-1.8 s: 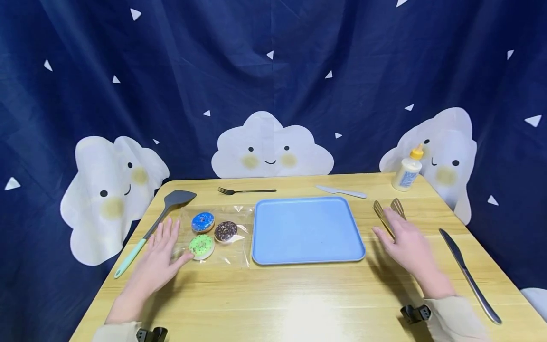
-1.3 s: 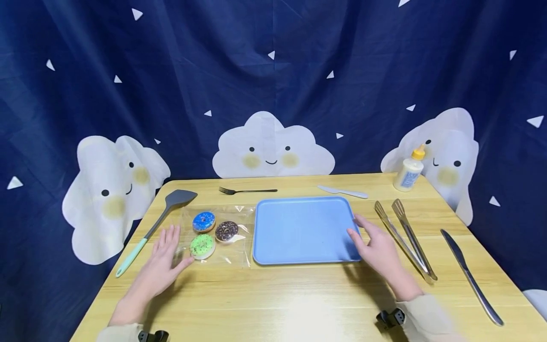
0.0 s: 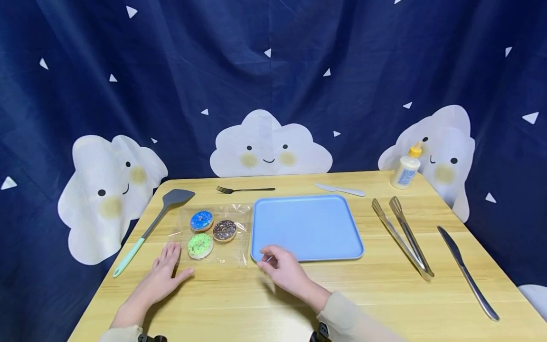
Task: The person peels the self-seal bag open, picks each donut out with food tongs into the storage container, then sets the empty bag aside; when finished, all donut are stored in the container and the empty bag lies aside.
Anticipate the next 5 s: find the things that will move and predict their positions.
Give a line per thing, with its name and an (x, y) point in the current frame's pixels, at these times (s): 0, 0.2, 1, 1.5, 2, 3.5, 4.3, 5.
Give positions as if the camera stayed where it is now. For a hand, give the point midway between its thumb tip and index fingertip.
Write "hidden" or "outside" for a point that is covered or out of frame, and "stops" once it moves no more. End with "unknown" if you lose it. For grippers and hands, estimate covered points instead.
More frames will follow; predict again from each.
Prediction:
right hand: (257, 261) (248, 264) (235, 265) (235, 266) (236, 266) (248, 252) (237, 246) (252, 238)

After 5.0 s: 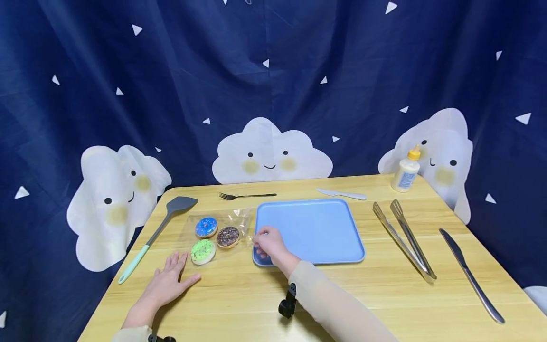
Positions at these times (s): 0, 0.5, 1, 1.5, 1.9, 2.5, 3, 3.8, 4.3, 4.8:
right hand: (253, 242) (255, 245) (239, 234) (244, 236) (251, 231) (252, 232) (245, 227) (262, 227) (249, 222) (257, 219)

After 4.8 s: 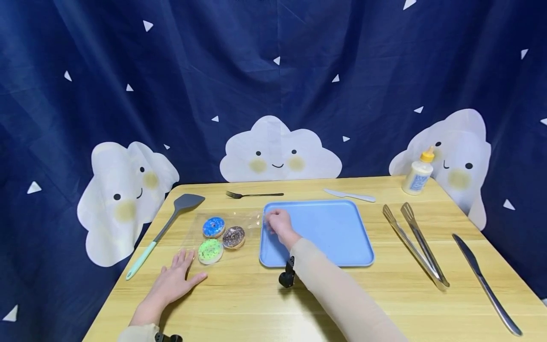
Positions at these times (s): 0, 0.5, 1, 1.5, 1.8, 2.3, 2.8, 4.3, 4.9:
metal food tongs: (416, 244) (416, 244) (416, 244) (416, 244) (416, 244) (416, 244) (416, 244) (414, 243) (402, 233)
left hand: (196, 263) (193, 259) (198, 235) (206, 238) (207, 239) (204, 237) (202, 230) stops
right hand: (264, 219) (272, 214) (279, 208) (302, 206) (341, 216) (415, 230) (430, 236) (419, 248) (409, 244)

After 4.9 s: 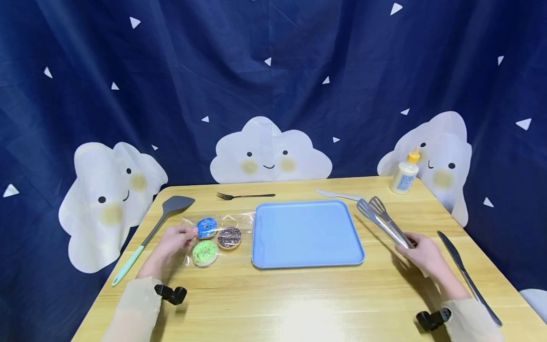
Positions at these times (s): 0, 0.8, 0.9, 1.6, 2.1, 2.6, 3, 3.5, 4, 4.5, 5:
metal food tongs: (391, 231) (312, 240) (307, 242) (290, 247) (279, 248) (273, 242) (266, 243) (269, 243) (281, 244) (314, 241) (336, 237)
chocolate sprinkled donut: (229, 237) (229, 237) (229, 237) (229, 237) (229, 237) (229, 237) (225, 239) (228, 241) (236, 238) (266, 228) (291, 220)
right hand: (398, 242) (319, 246) (312, 247) (294, 252) (284, 250) (277, 244) (269, 250) (273, 250) (284, 246) (317, 247) (339, 242)

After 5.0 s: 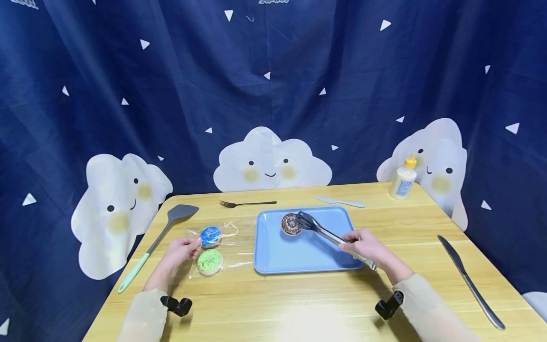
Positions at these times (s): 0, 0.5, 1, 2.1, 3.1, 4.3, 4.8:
metal food tongs: (334, 239) (329, 242) (362, 247) (378, 242) (313, 242) (286, 261) (269, 260)
chocolate sprinkled donut: (291, 224) (287, 229) (317, 229) (326, 228) stops
right hand: (338, 245) (334, 248) (366, 253) (381, 247) (320, 248) (292, 263) (275, 264)

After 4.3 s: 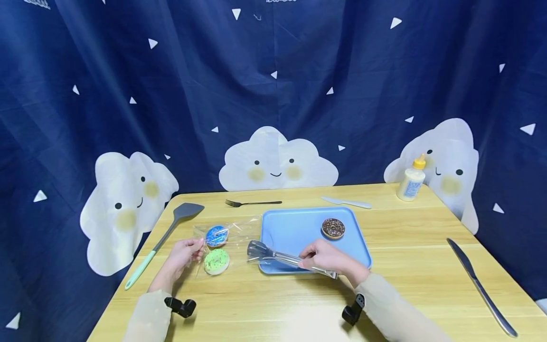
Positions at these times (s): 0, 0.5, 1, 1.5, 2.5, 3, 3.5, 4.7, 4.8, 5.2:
metal food tongs: (291, 261) (274, 260) (263, 261) (257, 262) (263, 261) (274, 258) (297, 255) (345, 251) stops
green frosted donut: (216, 261) (216, 261) (216, 261) (212, 262) (215, 264) (225, 255) (248, 245) (298, 231) stops
right hand: (297, 263) (281, 264) (269, 266) (263, 267) (268, 269) (280, 265) (304, 262) (351, 256) stops

